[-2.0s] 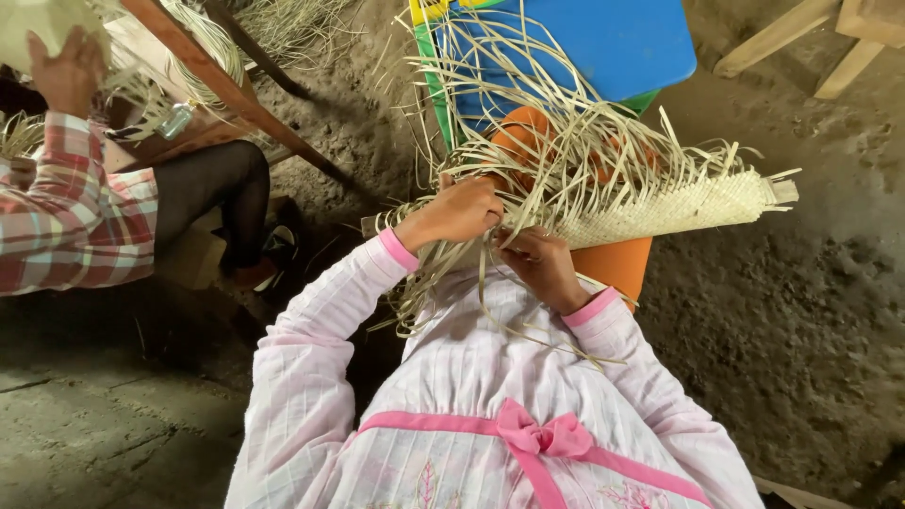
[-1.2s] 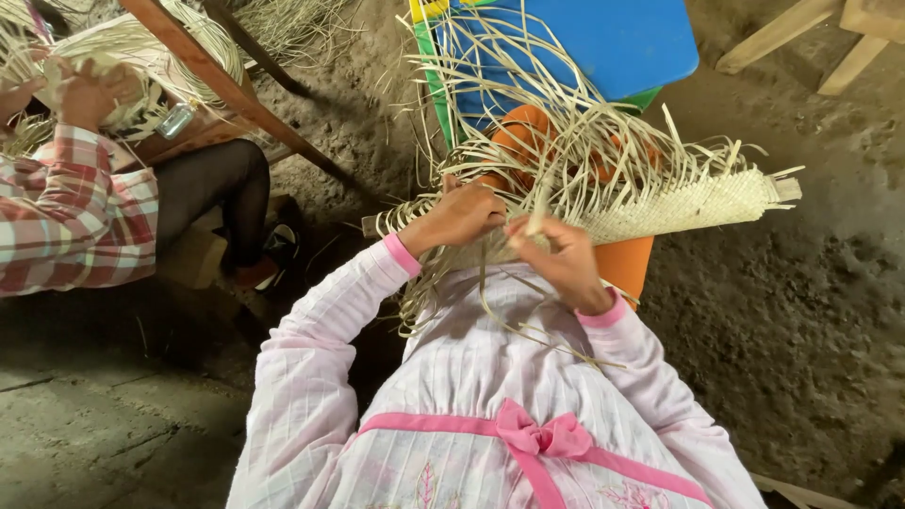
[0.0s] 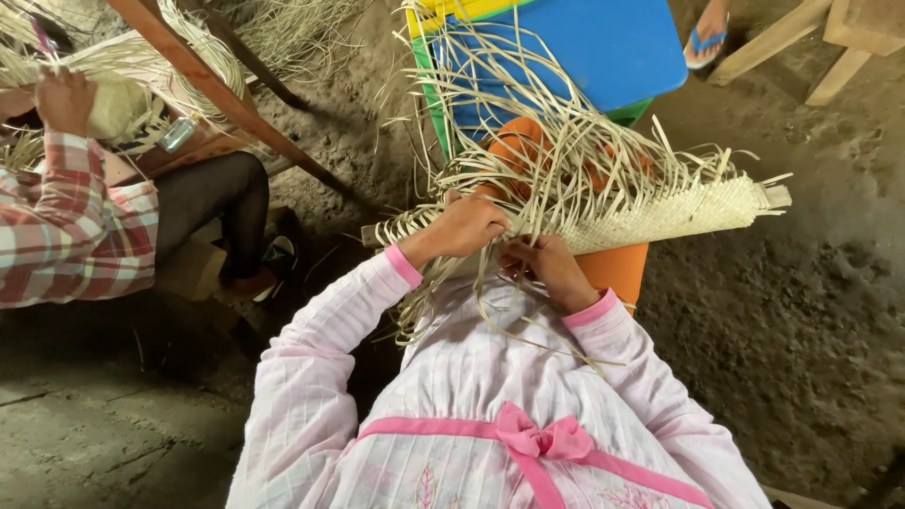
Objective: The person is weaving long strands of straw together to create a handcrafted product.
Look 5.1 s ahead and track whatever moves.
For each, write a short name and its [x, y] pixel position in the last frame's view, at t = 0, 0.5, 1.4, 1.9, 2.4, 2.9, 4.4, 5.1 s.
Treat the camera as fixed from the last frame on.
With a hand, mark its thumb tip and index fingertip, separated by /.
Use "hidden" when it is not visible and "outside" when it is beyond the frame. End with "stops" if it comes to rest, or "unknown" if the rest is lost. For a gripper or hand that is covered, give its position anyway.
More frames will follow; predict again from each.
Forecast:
left hand: [498, 230]/[494, 240] [493, 231]/[490, 241] [500, 229]/[497, 241] [503, 229]/[497, 239] [505, 234]/[500, 238] [506, 230]/[497, 240] [504, 231]/[490, 243] [516, 241]/[498, 243]
right hand: [503, 241]/[504, 256] [526, 222]/[526, 231] [501, 259]/[509, 258] [494, 260]/[498, 252] [548, 223]/[536, 208] [510, 247]/[506, 256] [519, 226]/[526, 224] [503, 249]/[511, 244]

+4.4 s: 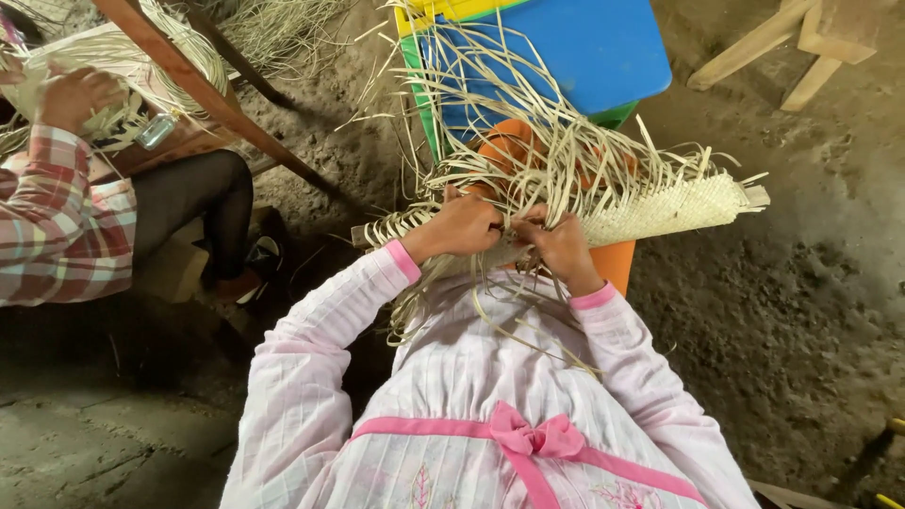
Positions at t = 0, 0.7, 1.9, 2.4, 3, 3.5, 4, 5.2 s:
right hand: [511, 225]/[517, 223] [496, 248]/[504, 243] [501, 253]/[501, 260] [551, 223]/[556, 228] [528, 235]/[533, 238] [497, 256]/[502, 250] [526, 246]/[525, 241] [535, 225]/[541, 226]

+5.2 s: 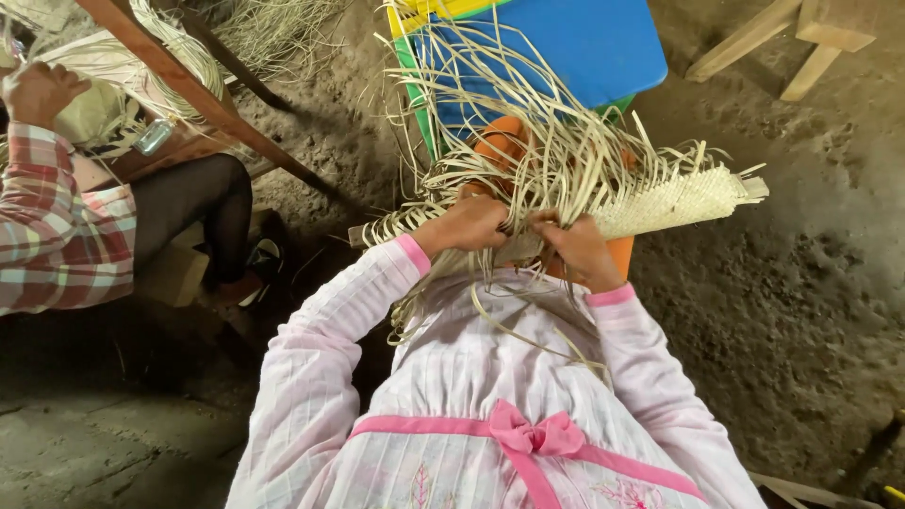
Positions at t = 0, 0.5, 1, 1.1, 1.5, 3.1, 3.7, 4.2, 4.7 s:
right hand: [529, 222]/[536, 223] [526, 218]/[532, 211] [493, 256]/[509, 267] [495, 258]/[511, 270] [500, 255]/[506, 262] unknown

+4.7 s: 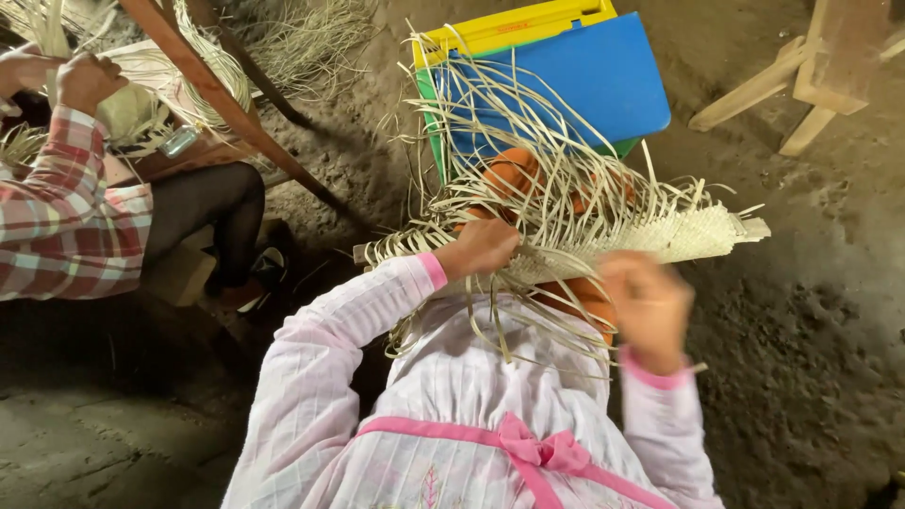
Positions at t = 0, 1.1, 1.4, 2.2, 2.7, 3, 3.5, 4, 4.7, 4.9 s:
left hand: [507, 252]/[499, 258] [583, 88]/[579, 71] [539, 132]/[534, 96] [508, 247]/[509, 250] [505, 252]/[507, 250] [505, 247]/[507, 247] [516, 244]/[531, 248] unknown
right hand: [609, 269]/[604, 271] [505, 296]/[506, 304] [507, 294]/[500, 279] [508, 290]/[504, 276] [553, 259]/[552, 255] [549, 258]/[550, 253] [523, 257]/[526, 256] [525, 267]/[522, 260] [522, 252]/[514, 251] [523, 257]/[515, 251]

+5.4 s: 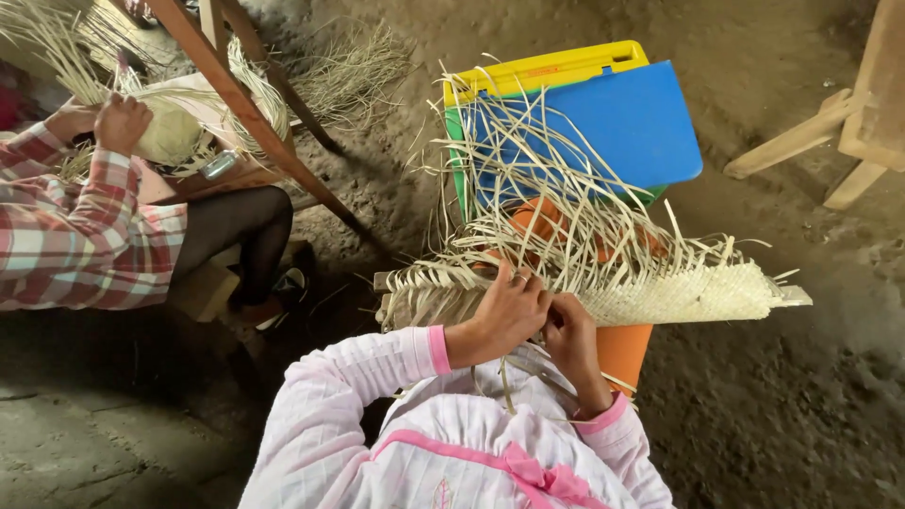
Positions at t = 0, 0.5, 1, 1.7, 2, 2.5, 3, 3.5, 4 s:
partly woven straw mat with loose strands: [588, 291] [585, 294] [573, 292] [570, 296] [568, 298] [573, 295] stops
left hand: [528, 308]/[536, 301] [524, 317]/[529, 305] [529, 317]/[530, 304] [463, 281]/[456, 262] [271, 204]/[276, 159] [466, 261]/[489, 252] [507, 295]/[498, 289] [504, 298]/[496, 298] [473, 292]/[486, 306]
right hand: [542, 313]/[538, 305] [532, 314]/[535, 314] [525, 317]/[531, 316] [531, 314]/[531, 311] [530, 312]/[528, 310] [560, 301]/[559, 289] [542, 309]/[539, 295] [517, 268]/[510, 281] [691, 168]/[714, 189]

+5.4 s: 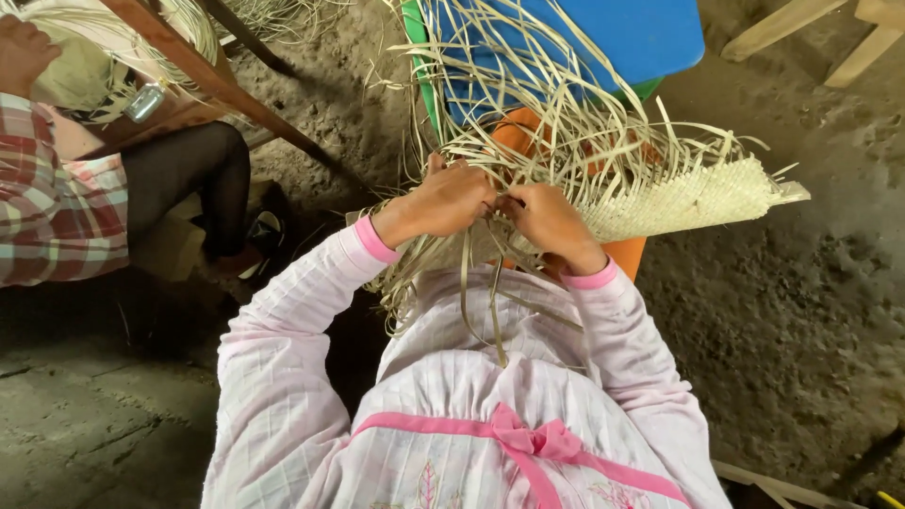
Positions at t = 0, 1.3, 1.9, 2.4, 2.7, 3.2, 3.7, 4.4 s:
right hand: [502, 200]/[504, 214] [496, 203]/[505, 201] [494, 222]/[498, 219] [487, 247]/[487, 244] [520, 223]/[517, 218] [490, 231]/[487, 246] [520, 207]/[519, 220] [509, 213]/[507, 207]

